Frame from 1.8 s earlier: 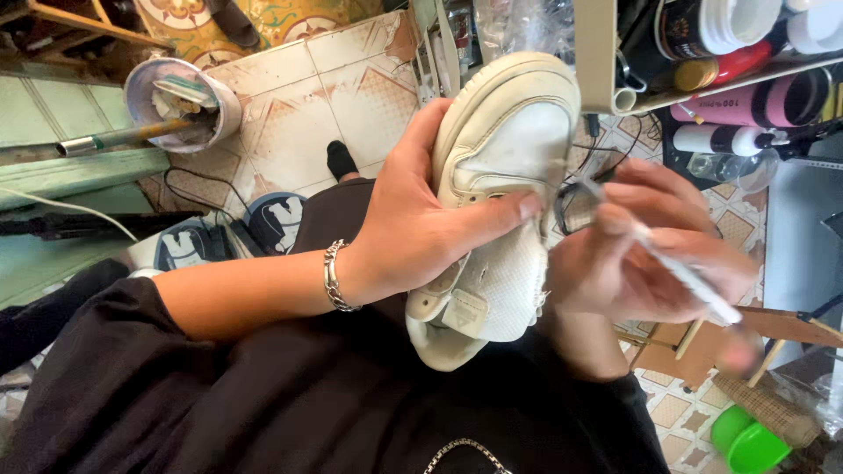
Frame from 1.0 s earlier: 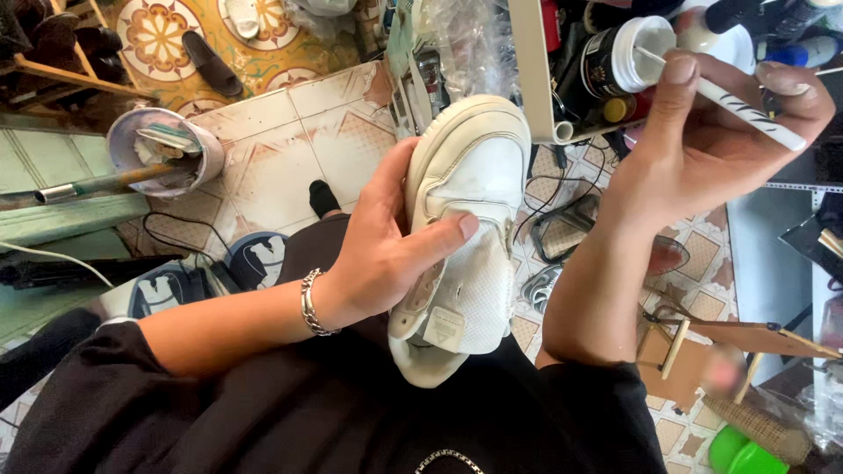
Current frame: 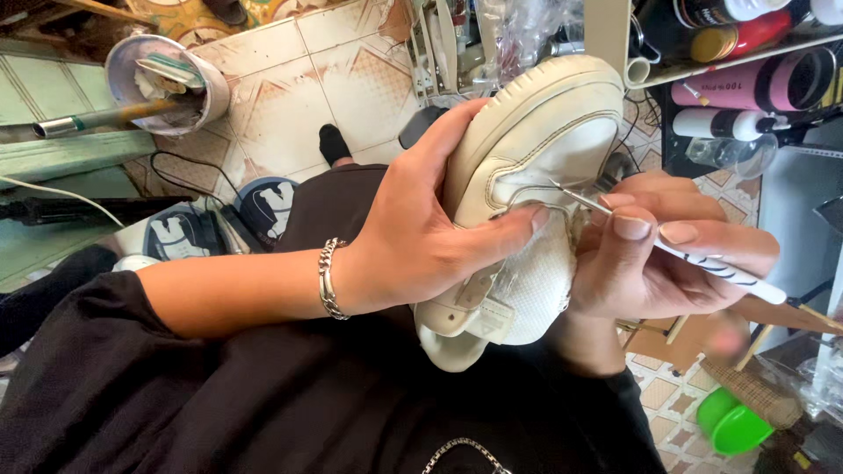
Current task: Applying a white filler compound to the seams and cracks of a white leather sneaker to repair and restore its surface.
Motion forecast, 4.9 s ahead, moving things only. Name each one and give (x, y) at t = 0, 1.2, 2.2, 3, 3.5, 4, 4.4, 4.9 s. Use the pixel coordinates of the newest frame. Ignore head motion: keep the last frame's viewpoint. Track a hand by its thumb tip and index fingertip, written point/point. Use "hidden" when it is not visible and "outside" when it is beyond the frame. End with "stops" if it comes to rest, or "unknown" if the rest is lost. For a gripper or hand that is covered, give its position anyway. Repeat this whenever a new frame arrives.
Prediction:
left hand: (537, 214)/(512, 118) (538, 221)/(516, 118) (539, 222)/(515, 122) (541, 216)/(522, 122) (529, 206)/(508, 131) (505, 194)/(493, 109) (532, 206)/(509, 125) (552, 219)/(521, 111)
right hand: (637, 212)/(678, 239) (652, 187)/(688, 204) (652, 191)/(684, 211) (625, 197)/(677, 229) (830, 97)/outside outside (842, 118)/outside (627, 190)/(689, 211)

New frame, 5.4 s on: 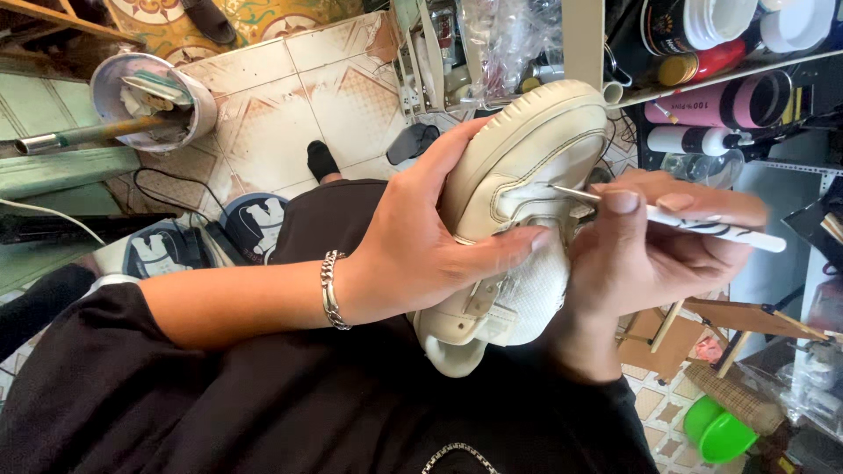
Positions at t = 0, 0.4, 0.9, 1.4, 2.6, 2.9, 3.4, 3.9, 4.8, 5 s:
left hand: (537, 233)/(506, 130) (534, 236)/(504, 134) (532, 237)/(503, 136) (538, 237)/(509, 133) (535, 229)/(506, 134) (535, 227)/(506, 131) (538, 229)/(509, 132) (543, 230)/(514, 129) (555, 236)/(532, 138) (553, 232)/(531, 143)
right hand: (630, 192)/(672, 214) (626, 197)/(674, 223) (615, 197)/(666, 223) (607, 207)/(664, 240) (595, 185)/(696, 175) (592, 190)/(696, 183) (609, 197)/(709, 207) (626, 184)/(706, 204) (545, 173)/(585, 155) (574, 171)/(576, 169)

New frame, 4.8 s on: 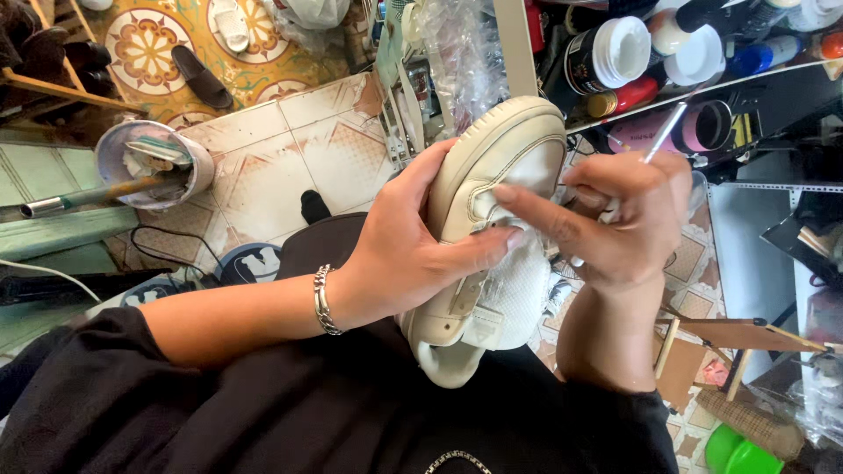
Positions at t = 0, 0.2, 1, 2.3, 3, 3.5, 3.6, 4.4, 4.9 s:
left hand: (514, 237)/(490, 161) (511, 233)/(489, 165) (467, 209)/(469, 150) (464, 219)/(452, 140) (445, 192)/(406, 119) (350, 209)/(371, 132) (288, 164)/(404, 125) (222, 253)/(312, 237) (367, 265)/(343, 183)
right hand: (504, 189)/(531, 170) (529, 186)/(528, 183) (629, 182)/(622, 183) (765, 131)/(768, 117) (616, 245)/(628, 234) (634, 240)/(668, 223) (654, 223)/(680, 214) (675, 254)/(683, 251) (451, 241)/(492, 226)

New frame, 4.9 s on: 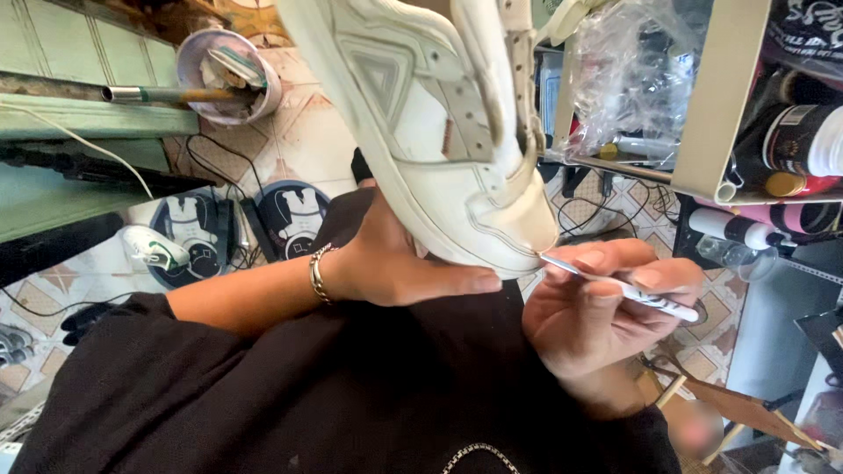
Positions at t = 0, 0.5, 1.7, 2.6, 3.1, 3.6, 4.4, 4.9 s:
left hand: (492, 280)/(492, 190) (517, 289)/(520, 225) (513, 300)/(518, 261) (505, 307)/(506, 267) (505, 303)/(499, 254) (503, 301)/(500, 262) (499, 300)/(501, 262) (498, 299)/(488, 246)
right hand: (599, 289)/(641, 283) (621, 265)/(651, 267) (619, 283)/(646, 283) (622, 283)/(646, 283) (623, 280)/(646, 283) (615, 279)/(643, 281) (611, 282)/(636, 282) (605, 279)/(632, 280)

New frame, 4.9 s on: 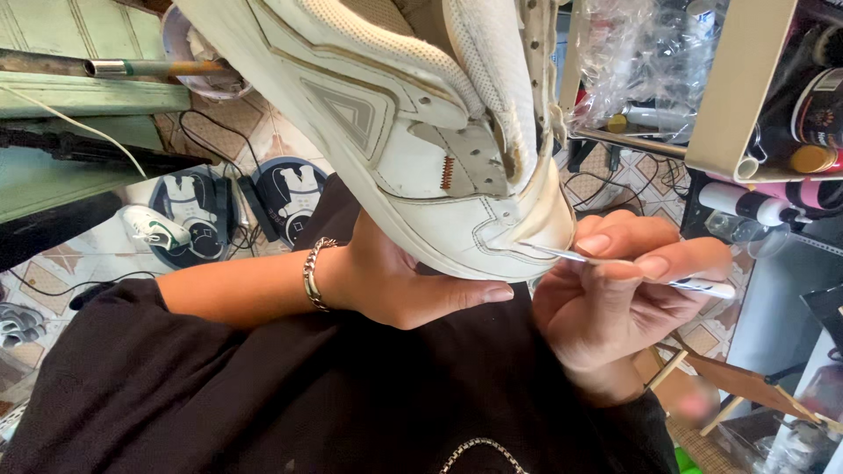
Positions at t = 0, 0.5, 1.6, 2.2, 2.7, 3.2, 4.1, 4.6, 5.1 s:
left hand: (498, 290)/(487, 234) (499, 290)/(496, 246) (496, 290)/(486, 230) (444, 270)/(448, 162) (430, 267)/(434, 153) (433, 272)/(386, 245) (414, 285)/(398, 167) (400, 287)/(417, 201) (374, 281)/(380, 162)
right hand: (615, 273)/(645, 273) (613, 275)/(642, 277) (621, 273)/(647, 277) (635, 278)/(616, 266) (496, 304)/(515, 235) (524, 288)/(549, 218) (493, 317)/(519, 230) (500, 329)/(514, 232) (468, 324)/(490, 215)

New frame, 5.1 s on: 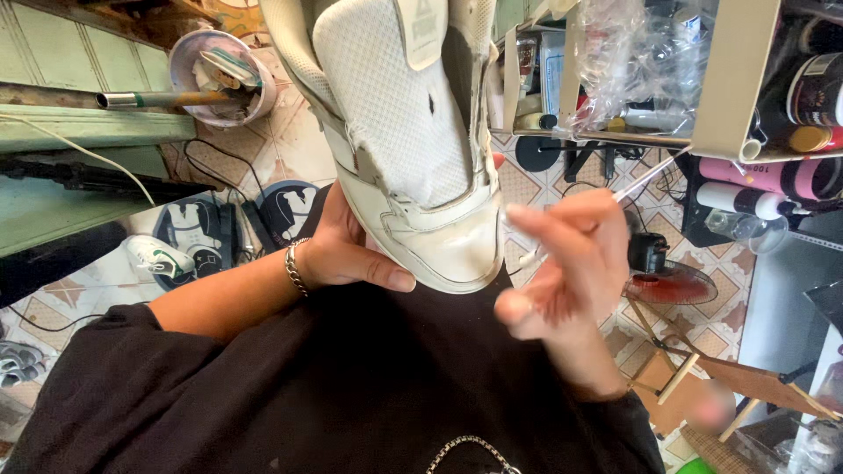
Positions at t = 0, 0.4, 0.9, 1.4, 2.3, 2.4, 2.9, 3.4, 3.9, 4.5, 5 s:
left hand: (406, 283)/(407, 171) (393, 279)/(406, 176) (390, 264)/(418, 162) (408, 242)/(426, 144) (384, 229)/(365, 113) (377, 228)/(371, 119) (326, 225)/(391, 133) (413, 220)/(469, 175) (500, 243)/(550, 132) (463, 230)/(508, 189) (414, 217)/(461, 173)
right hand: (510, 310)/(521, 210) (479, 297)/(499, 202) (477, 309)/(495, 205) (449, 293)/(478, 197) (367, 243)/(388, 164) (376, 240)/(385, 166) (791, 298)/(771, 277) outside outside outside outside

